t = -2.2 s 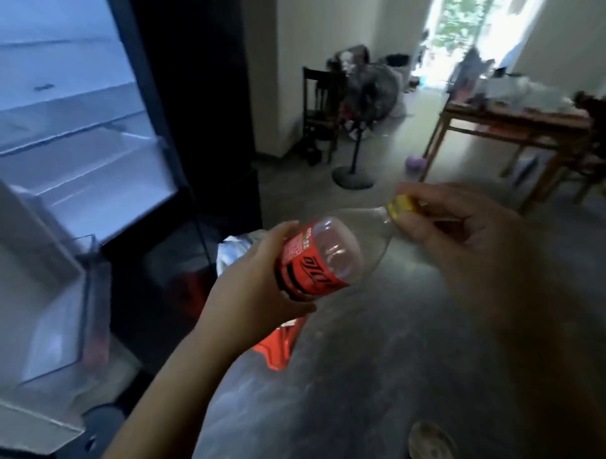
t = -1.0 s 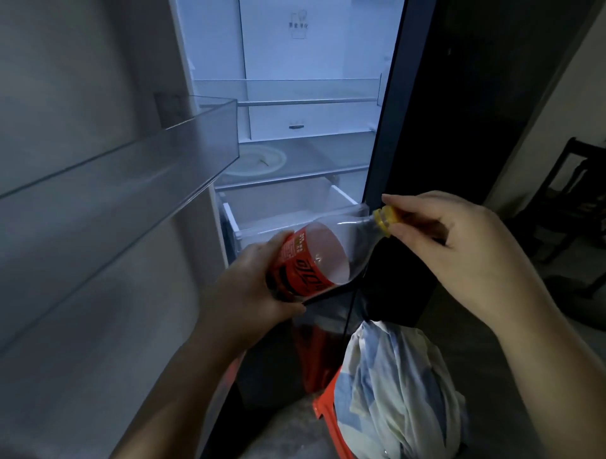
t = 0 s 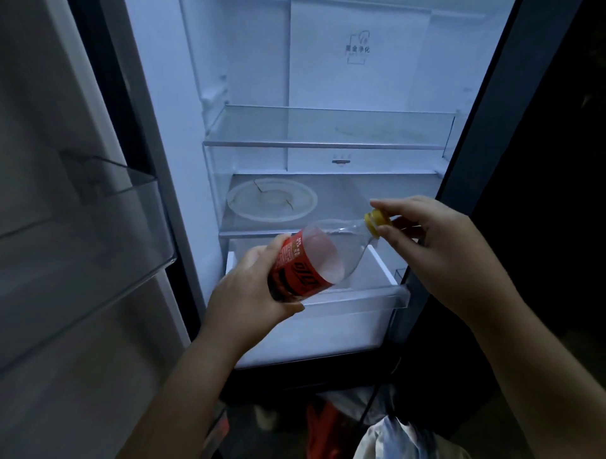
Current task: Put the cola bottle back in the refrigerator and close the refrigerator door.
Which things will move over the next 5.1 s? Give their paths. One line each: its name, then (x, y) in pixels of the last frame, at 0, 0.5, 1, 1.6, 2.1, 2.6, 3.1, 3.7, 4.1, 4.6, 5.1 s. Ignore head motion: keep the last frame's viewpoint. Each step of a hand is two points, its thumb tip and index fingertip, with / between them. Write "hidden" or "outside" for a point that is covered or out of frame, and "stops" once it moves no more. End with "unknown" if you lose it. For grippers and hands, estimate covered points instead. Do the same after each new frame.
cola bottle with red label: (308, 263) (275, 244) (264, 254) (262, 250) (268, 244) (257, 238) (256, 237) (251, 240) (259, 241) (257, 246) (289, 252)
yellow bottle cap: (377, 221) (355, 210) (346, 206) (352, 208) (356, 203) (342, 193) (350, 195) (338, 198) (342, 200) (348, 222) (352, 237)
left hand: (304, 308)/(291, 231) (301, 303)/(281, 233) (297, 299)/(275, 229) (298, 300)/(279, 230) (301, 294)/(287, 225) (293, 294)/(283, 224) (298, 292)/(285, 222) (292, 294)/(279, 223) (298, 296)/(285, 223) (295, 295)/(281, 226) (293, 285)/(294, 232)
right hand: (376, 226)/(368, 199) (354, 214)/(345, 193) (341, 186)/(358, 201) (333, 186)/(367, 212) (354, 198)/(346, 195) (340, 194)/(341, 178) (338, 167)/(361, 190) (324, 164)/(361, 196) (332, 168)/(357, 192) (329, 213)/(330, 194) (348, 267)/(359, 231)

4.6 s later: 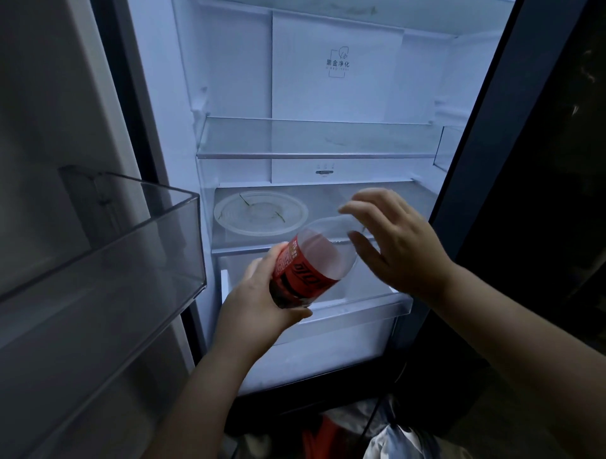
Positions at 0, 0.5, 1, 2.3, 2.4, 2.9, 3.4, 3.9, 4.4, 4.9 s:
cola bottle with red label: (309, 266) (311, 272) (306, 283) (300, 273) stops
yellow bottle cap: (359, 232) (357, 247) (356, 258) hidden hidden hidden hidden hidden hidden hidden
clear plastic fridge drawer: (312, 314) (312, 314) (312, 314) (321, 317) (320, 320) (321, 322) (313, 309) (305, 289) (300, 275) (297, 277)
left hand: (311, 313)/(292, 240) (302, 302)/(297, 245) (304, 302)/(297, 254) (310, 338)/(297, 314) (308, 350)/(294, 313) (301, 370)/(295, 321) (289, 356)/(288, 306) (279, 326)/(280, 275) (275, 300)/(278, 256) (278, 315)/(270, 272)
right hand: (349, 224)/(345, 205) (356, 277)/(364, 240) (340, 291)/(347, 256) (343, 314)/(347, 292) (347, 329)/(351, 297) (361, 345)/(362, 306) (349, 335)/(352, 296) (337, 308)/(340, 266) (330, 294)/(333, 252) (329, 306)/(330, 266)

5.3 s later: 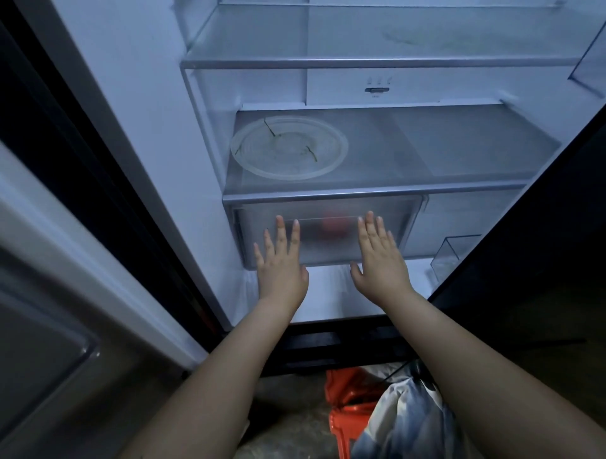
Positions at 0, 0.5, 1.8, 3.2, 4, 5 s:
dark refrigerator door: (62, 341) (62, 341) outside hidden hidden (551, 355)
left hand: (301, 262)/(293, 219) (293, 307)/(287, 262) outside unknown
right hand: (356, 260)/(364, 217) (349, 295)/(350, 251) outside unknown

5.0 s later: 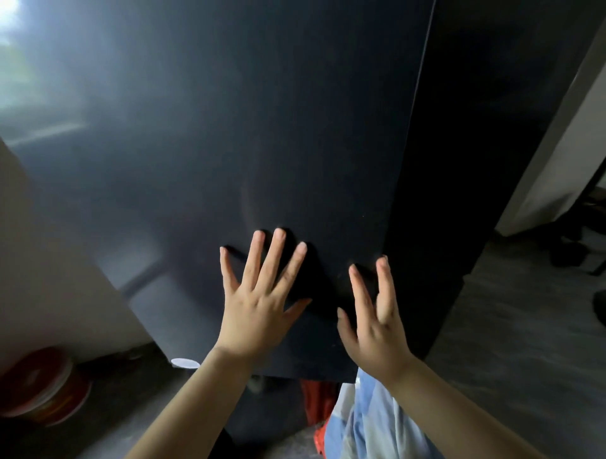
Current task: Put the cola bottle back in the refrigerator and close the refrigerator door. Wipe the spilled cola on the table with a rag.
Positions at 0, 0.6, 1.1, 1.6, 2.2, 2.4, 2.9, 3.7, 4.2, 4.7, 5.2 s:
dark refrigerator door: (237, 170) (203, 146) (200, 142) (191, 163) (265, 231) (265, 231) hidden hidden hidden hidden hidden
left hand: (302, 291)/(297, 239) (309, 254)/(302, 205) (301, 252)/(300, 199) (303, 269)/(295, 230) outside/(565, 382) unknown
right hand: (343, 303)/(356, 266) (332, 257)/(346, 216) (317, 243)/(332, 204) (321, 273)/(333, 237) outside unknown

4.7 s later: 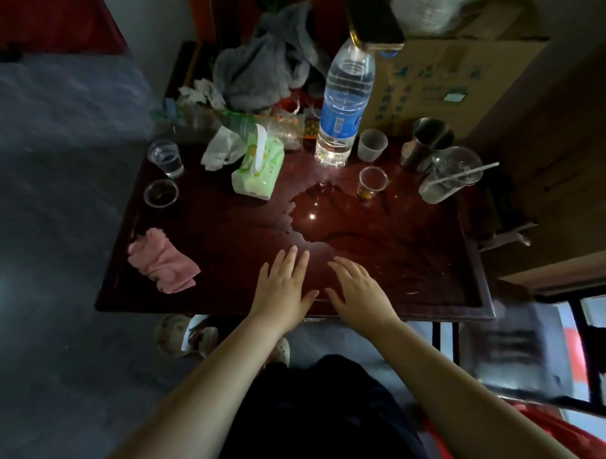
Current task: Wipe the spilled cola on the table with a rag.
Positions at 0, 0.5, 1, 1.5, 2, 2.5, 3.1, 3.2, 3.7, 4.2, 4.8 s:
small clear plastic cup with cola: (371, 184) (371, 184) (368, 182) (367, 182) (394, 192) (441, 221) (449, 228) stops
left hand: (318, 285)/(304, 246) (327, 290)/(306, 261) (328, 289)/(304, 261) (327, 290)/(304, 262) (329, 291)/(305, 261) (329, 291)/(307, 262) (330, 292)/(306, 262) (329, 292)/(306, 262) (319, 291)/(304, 263) (228, 301)/(215, 266) (187, 277)/(171, 253)
right hand: (326, 287)/(330, 258) (341, 288)/(335, 264) (363, 192)/(368, 162) (367, 189)/(371, 161) (395, 202)/(400, 169) (444, 232)/(449, 199) (450, 238)/(459, 209) (450, 238)/(462, 208) (342, 302)/(334, 275) (301, 315)/(307, 290) (298, 312)/(307, 288)

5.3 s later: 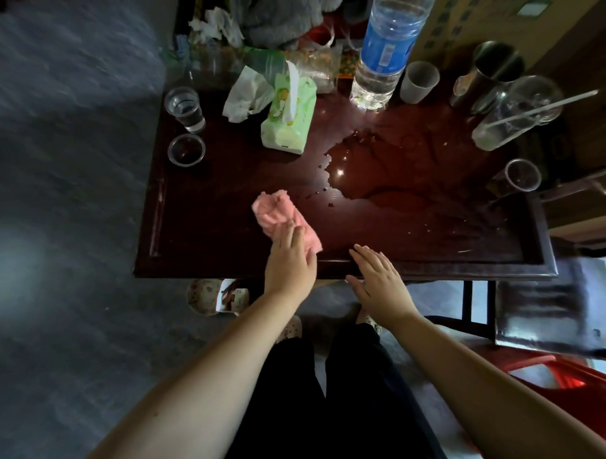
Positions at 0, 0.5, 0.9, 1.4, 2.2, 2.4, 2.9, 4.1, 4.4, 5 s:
pink rag: (285, 221) (292, 213) (315, 188) (329, 166) (333, 160) (341, 150) (347, 173) (361, 137) (382, 147) (388, 164)
left hand: (310, 246)/(300, 224) (313, 212)/(294, 189) (331, 189)/(320, 165) (345, 169)/(338, 144) (349, 169)/(344, 146) (356, 158)/(355, 134) (360, 184)/(359, 160) (365, 138)/(379, 117) (378, 154)/(398, 134) (389, 178)/(403, 156)
right hand: (347, 273)/(352, 247) (424, 232)/(442, 222) (408, 224)/(408, 232) (408, 220)/(407, 231) (403, 254)/(398, 230) stops

